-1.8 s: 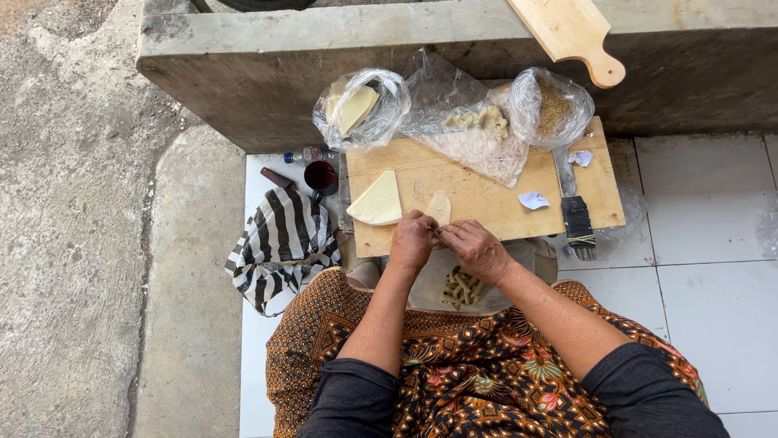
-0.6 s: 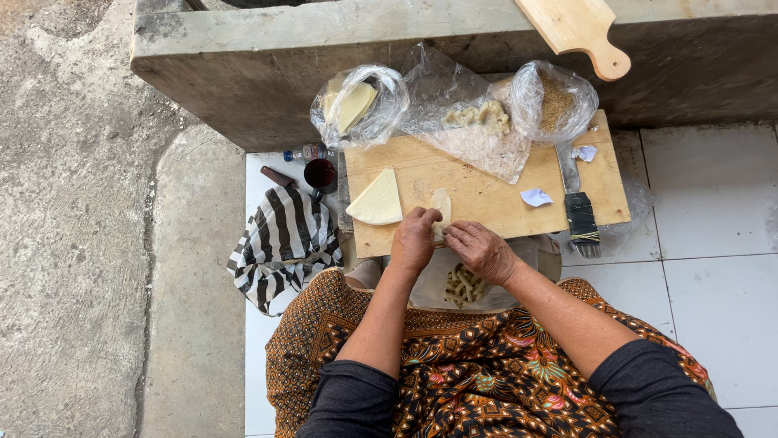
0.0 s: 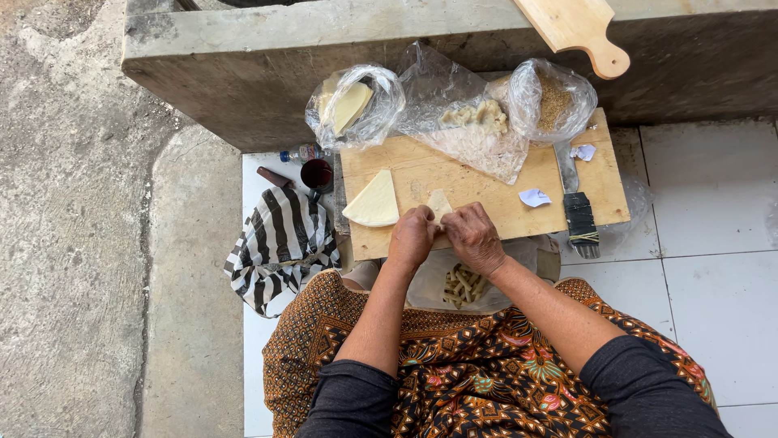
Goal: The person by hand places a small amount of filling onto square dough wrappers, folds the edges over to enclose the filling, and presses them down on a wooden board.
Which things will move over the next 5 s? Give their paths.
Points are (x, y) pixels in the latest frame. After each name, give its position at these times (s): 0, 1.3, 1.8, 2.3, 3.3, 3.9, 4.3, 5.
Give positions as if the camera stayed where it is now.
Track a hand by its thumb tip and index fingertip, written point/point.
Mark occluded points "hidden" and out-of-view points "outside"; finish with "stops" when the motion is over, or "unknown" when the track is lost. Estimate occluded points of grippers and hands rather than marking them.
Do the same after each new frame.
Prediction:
thin triangular dough wrapper: hidden hidden hidden hidden hidden (393, 186) (428, 201) (434, 211)
left hand: (434, 224)/(430, 218) (430, 221)/(428, 217) (436, 239)/(429, 210) (437, 228)/(431, 202) (356, 203)/(355, 202) (363, 205)/(361, 202) (374, 203)/(368, 198) (423, 231)/(420, 225)
right hand: (451, 226)/(446, 220) (447, 223)/(448, 218) (448, 235)/(449, 208) (443, 218)/(445, 190) (405, 233)/(409, 217) (415, 182)/(411, 181) (448, 220)/(445, 214) (472, 167)/(468, 164)

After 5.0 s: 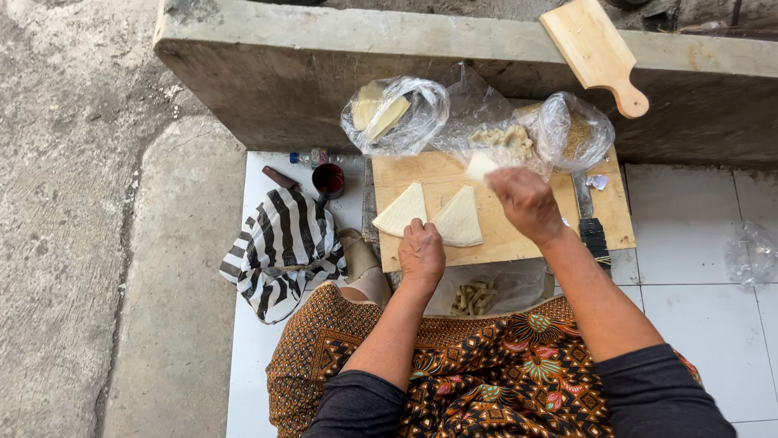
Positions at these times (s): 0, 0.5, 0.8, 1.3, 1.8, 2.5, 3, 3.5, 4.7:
thin triangular dough wrapper: (483, 165) (511, 220) (513, 211) (513, 211) (513, 211) (513, 211) (507, 213) (506, 216) (499, 221)
left hand: (432, 240)/(429, 234) (433, 238)/(426, 239) (377, 221)/(372, 219) (386, 217)/(374, 209) (427, 231)/(424, 221) (447, 240)/(440, 232) (475, 257)/(480, 234) (468, 260)/(476, 237) (473, 266)/(478, 245)
right hand: (495, 184)/(492, 180) (498, 248)/(492, 235) (465, 240)/(466, 225) (467, 213)/(462, 212) (444, 204)/(438, 189) (484, 163)/(471, 150) (506, 205)/(484, 200) (504, 222)/(487, 197) (500, 234)/(483, 212)

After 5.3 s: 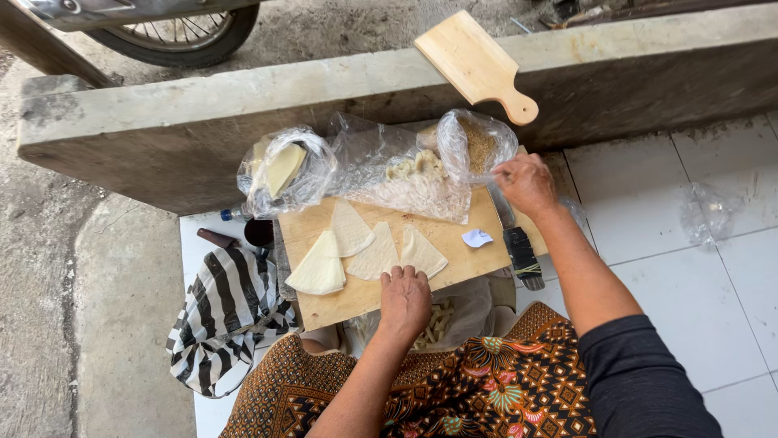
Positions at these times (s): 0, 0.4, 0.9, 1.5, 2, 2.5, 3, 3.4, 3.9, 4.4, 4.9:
small white paper scoop: (477, 238) (474, 227) (467, 139) (486, 144) (442, 243) (414, 266) (471, 230) (479, 244) stops
left hand: (416, 294)/(415, 283) (422, 294)/(421, 280) (429, 289)/(421, 275) (425, 293)/(414, 276) (390, 290)/(385, 285) (398, 278)/(387, 280) (399, 277)/(391, 278) (407, 266)/(404, 263) (409, 273)/(398, 254) (411, 270)/(414, 263) (408, 273)/(413, 269)
right hand: (495, 184)/(495, 179) (480, 223)/(479, 219) (473, 140)/(465, 136) (494, 146)/(492, 142) (450, 238)/(443, 236) (431, 273)/(419, 266) (489, 232)/(480, 224) (441, 262)/(449, 256) (429, 269)/(428, 260) (432, 277)/(424, 270) (430, 274)/(422, 268)

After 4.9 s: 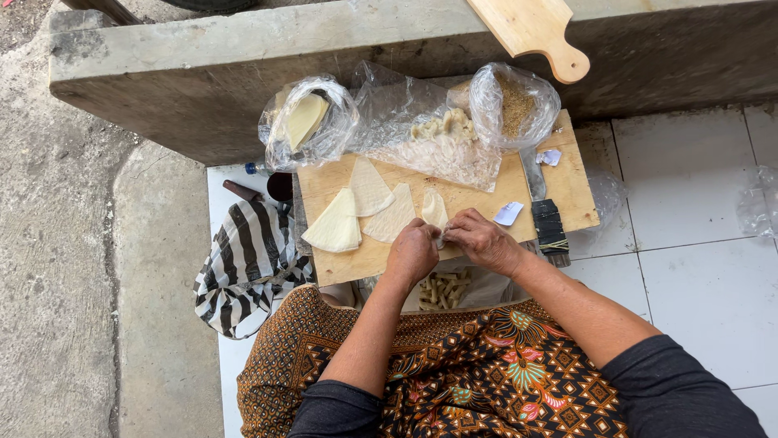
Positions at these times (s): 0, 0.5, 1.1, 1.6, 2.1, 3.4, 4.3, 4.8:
thin triangular dough wrapper: (434, 215) (435, 212) (433, 210) (433, 207) (434, 210) (428, 189) (423, 270) (410, 283)
left hand: (432, 238)/(437, 235) (434, 230)/(431, 223) (434, 234)/(428, 234) (428, 232)/(427, 230) (432, 246)/(430, 226) (425, 206)/(425, 193) (423, 253)/(425, 263) (420, 267)/(423, 261)
right hand: (455, 241)/(446, 234) (451, 230)/(448, 224) (444, 228)/(446, 223) (448, 227)/(447, 222) (456, 239)/(445, 218) (445, 202)/(437, 182) (437, 266)/(433, 248) (433, 277)/(426, 265)

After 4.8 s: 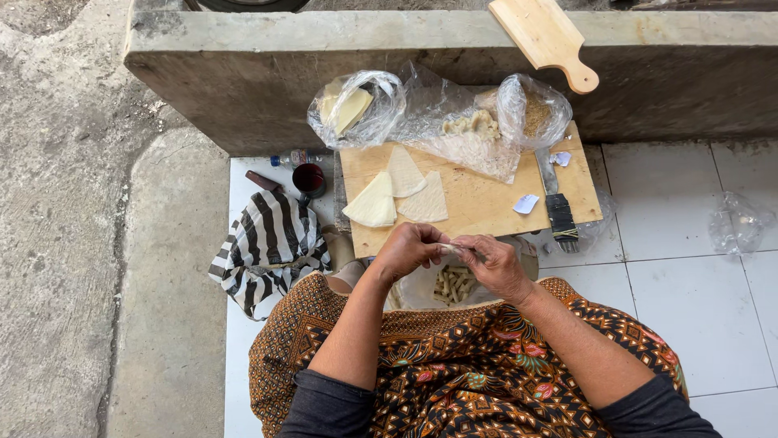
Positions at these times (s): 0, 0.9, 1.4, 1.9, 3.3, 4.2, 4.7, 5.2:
thin triangular dough wrapper: (425, 202) (427, 202) (447, 218) stops
thin triangular dough wrapper: (405, 173) (405, 173) (405, 173) (405, 173) (405, 173) (409, 171) (418, 187) (415, 187)
left hand: (445, 249)/(447, 245) (408, 219)/(406, 212) (428, 227)/(427, 224) (431, 232)/(430, 230) (433, 228)/(428, 228) (423, 208)/(411, 190) (435, 222)/(429, 212) (430, 224)/(428, 213)
right hand: (460, 254)/(455, 243) (439, 227)/(444, 223) (470, 233)/(469, 228) (465, 147)/(445, 128) (475, 233)/(453, 207) (478, 156)/(466, 138) (443, 184)/(425, 170) (443, 185)/(428, 167)

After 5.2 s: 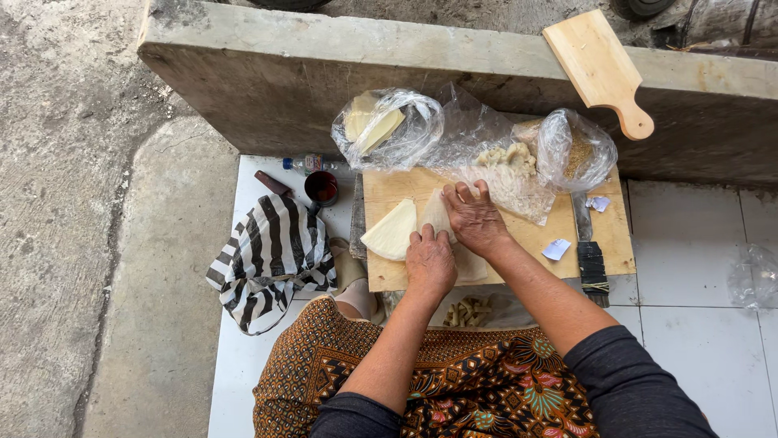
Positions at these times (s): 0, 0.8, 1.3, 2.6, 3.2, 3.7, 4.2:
small white paper scoop: (557, 248) (557, 248) (557, 248) (576, 149) (529, 234) (468, 262) (575, 156)
left hand: (445, 255)/(443, 242) (445, 255)/(441, 241) (452, 247)/(437, 237) (486, 244)/(467, 229) (443, 249)/(425, 244) (434, 262)/(417, 256) (435, 260)/(419, 254)
right hand: (461, 212)/(447, 192) (464, 222)/(447, 206) (589, 209)/(593, 205) (570, 154)/(569, 150) (531, 234)/(524, 229) (473, 276)/(460, 265) (577, 157)/(575, 151)

